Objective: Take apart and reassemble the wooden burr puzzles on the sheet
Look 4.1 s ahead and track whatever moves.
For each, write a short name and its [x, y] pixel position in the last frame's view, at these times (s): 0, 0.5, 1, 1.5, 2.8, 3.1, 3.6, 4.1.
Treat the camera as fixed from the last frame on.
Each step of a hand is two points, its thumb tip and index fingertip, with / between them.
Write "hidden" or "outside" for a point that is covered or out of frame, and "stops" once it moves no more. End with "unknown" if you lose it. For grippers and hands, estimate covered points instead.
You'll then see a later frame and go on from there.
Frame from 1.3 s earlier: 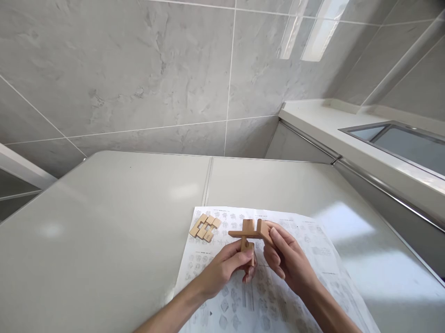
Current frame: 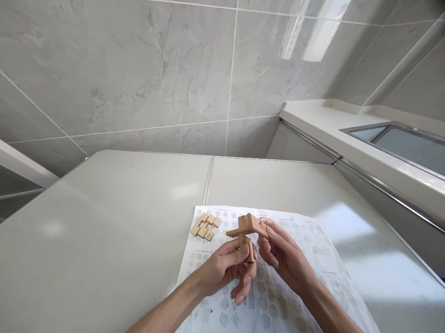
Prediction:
flat wooden piece with side notch: [246, 239] [247, 240] [249, 239] [249, 237] [292, 212] [306, 212] stops
flat notched wooden piece marked 3: [241, 231] [243, 234] [250, 238] [251, 240] [294, 206] [308, 207] [311, 212] [311, 212]
flat wooden piece with central slot: [257, 226] [252, 232] [244, 239] [242, 242] [294, 212] [307, 213] stops
left hand: [250, 244]/[253, 263] [255, 250]/[257, 266] [258, 256]/[256, 272] [257, 255]/[261, 271] [250, 242]/[250, 261] [252, 243]/[250, 261] [259, 251]/[253, 263] [260, 258]/[249, 267]
right hand: [266, 227]/[258, 225] [265, 228]/[257, 230] [259, 235]/[253, 237] [258, 236]/[252, 240] [289, 215]/[298, 219] [302, 212]/[310, 217] [284, 213]/[286, 221] [261, 224]/[263, 235]

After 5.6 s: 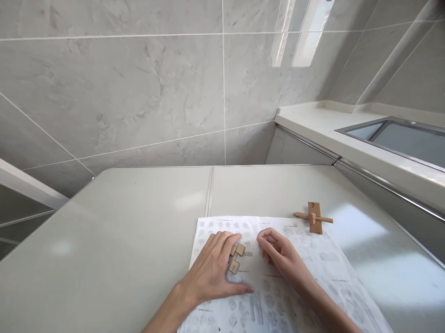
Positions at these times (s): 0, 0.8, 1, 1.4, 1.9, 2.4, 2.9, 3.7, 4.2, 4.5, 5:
light notched wooden block: hidden [216, 258] [214, 258] [208, 247] [205, 236] [206, 231] [207, 229] [226, 235] [241, 246] [242, 249] [242, 264]
light notched wooden block: [237, 258] [237, 260] [237, 260] [237, 260] [236, 260] [245, 254] [246, 258] [247, 240] [243, 251] stops
light notched wooden block: [232, 253] [225, 260] [225, 260] [225, 260] [225, 260] [225, 260] [225, 260] [225, 260] hidden hidden hidden
left hand: [257, 295]/[245, 239] [230, 288]/[224, 253] [228, 290]/[222, 254] [213, 259]/[217, 242] [213, 228]/[215, 236] [208, 222]/[219, 227] [213, 227]/[217, 234] [229, 239]/[237, 241] [244, 262]/[244, 233] [247, 266]/[245, 238] [254, 289]/[248, 250]
right hand: [258, 236]/[258, 247] [256, 238]/[258, 250] [256, 238]/[258, 251] [252, 243]/[253, 254] [243, 267]/[240, 247] [240, 264]/[243, 245] [245, 253]/[248, 268] [256, 245]/[248, 243] [253, 252]/[247, 251] [253, 253]/[248, 253] [252, 252]/[248, 259]

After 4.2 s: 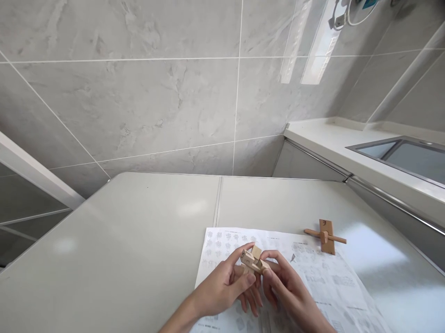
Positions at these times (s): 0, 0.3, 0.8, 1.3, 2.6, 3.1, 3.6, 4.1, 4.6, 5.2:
light notched wooden block: [254, 258] [255, 261] [256, 277] [257, 279] [238, 245] [245, 255] [258, 277] [263, 285] [255, 276] [262, 264]
light notched wooden block: [254, 264] [256, 265] [255, 266] [257, 269] [236, 237] [243, 246] [256, 266] [263, 276] [249, 263] [260, 261]
light notched wooden block: hidden hidden hidden hidden [245, 282] [264, 268] [265, 274] [264, 277] [259, 270] [261, 261]
left hand: [256, 274]/[255, 245] [260, 280]/[257, 250] [267, 305]/[260, 263] [265, 308]/[260, 261] [247, 253]/[234, 234] [254, 271]/[240, 239] [271, 314]/[257, 259] [272, 329]/[263, 267] [269, 302]/[255, 258] [264, 288]/[251, 246]
right hand: [265, 266]/[259, 264] [266, 266]/[260, 266] [264, 266]/[259, 273] [265, 264]/[261, 282] [250, 301]/[243, 264] [266, 272]/[253, 265] [270, 274]/[255, 282] [269, 286]/[254, 287] [264, 270]/[257, 275] [271, 255]/[273, 289]

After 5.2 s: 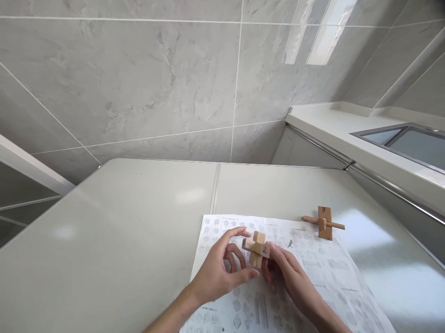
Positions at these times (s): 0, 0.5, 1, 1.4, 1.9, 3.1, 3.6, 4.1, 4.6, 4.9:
light notched wooden block: [257, 251] [295, 220] [302, 221] stops
light notched wooden block: [256, 248] [294, 218] [302, 221] stops
light notched wooden block: [257, 248] [295, 218] [302, 220] stops
left hand: [260, 274]/[247, 233] [250, 252]/[245, 240] [244, 252]/[244, 244] [247, 260]/[249, 257] stops
right hand: [267, 242]/[268, 274] [294, 221]/[289, 228] [302, 224]/[301, 227] [275, 235]/[278, 250] [263, 244]/[263, 253] [262, 246]/[262, 255] [263, 243]/[261, 253] [265, 242]/[262, 252] [279, 232]/[273, 239] [300, 225]/[292, 239]

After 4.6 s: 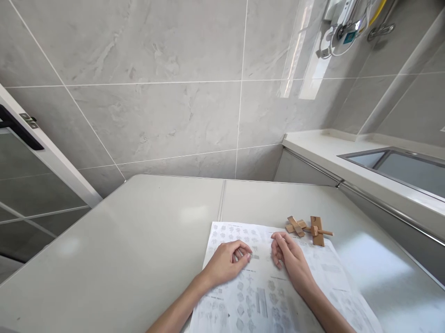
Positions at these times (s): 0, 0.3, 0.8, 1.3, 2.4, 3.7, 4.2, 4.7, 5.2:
flat wooden piece with side notch: [315, 231] [315, 231] [315, 231] [321, 226] [250, 247] [254, 245] [253, 253] [227, 232] [220, 229]
flat notched wooden piece marked 3: [317, 231] [317, 231] [317, 231] [322, 227] [248, 252] [251, 251] [253, 238] [259, 232] [255, 237]
flat wooden piece with central slot: [318, 231] [318, 231] [318, 231] [322, 227] [250, 254] [253, 254] [256, 238] [261, 236] [256, 241]
left hand: [251, 257]/[253, 258] [251, 256]/[253, 257] [252, 255]/[253, 256] [252, 255]/[253, 256] [261, 282]/[251, 229] [265, 286]/[260, 241] [261, 264]/[260, 256] [232, 227]/[230, 227] [225, 224]/[221, 229]
right hand: [276, 233]/[272, 241] [293, 227]/[288, 240] [311, 224]/[307, 234] [311, 222]/[307, 233] [256, 263]/[259, 271] [262, 246]/[267, 265] [267, 240]/[269, 258] [273, 235]/[276, 255] [268, 238]/[273, 258]

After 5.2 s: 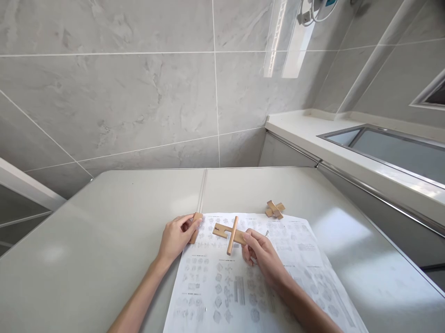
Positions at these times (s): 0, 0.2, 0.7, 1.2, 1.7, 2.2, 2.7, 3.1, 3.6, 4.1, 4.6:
flat notched wooden piece marked 3: [229, 233] [228, 235] [221, 245] [221, 242] [223, 245] [223, 242] [223, 242] [225, 243] [226, 243] [221, 235] [223, 242]
flat wooden piece with central slot: [232, 235] [231, 237] [225, 247] [224, 246] [226, 250] [239, 248] [239, 248] [243, 248] [244, 248] [247, 235] [239, 247]
left hand: [201, 221]/[198, 226] [204, 224]/[199, 226] [204, 222]/[199, 219] [217, 232]/[219, 235] [218, 235]/[218, 234] [219, 233]/[220, 236] [220, 233]/[221, 243] [222, 233]/[222, 243] [222, 233]/[222, 244] [219, 231]/[219, 236] [222, 243]/[223, 247]
right hand: [243, 231]/[249, 251] [242, 233]/[248, 252] [236, 240]/[244, 259] [235, 239]/[241, 257] [238, 245]/[222, 241] [239, 238]/[231, 240] [240, 240]/[232, 241] [242, 239]/[236, 241] [243, 238]/[239, 241] [244, 227]/[243, 231] [235, 240]/[237, 238]

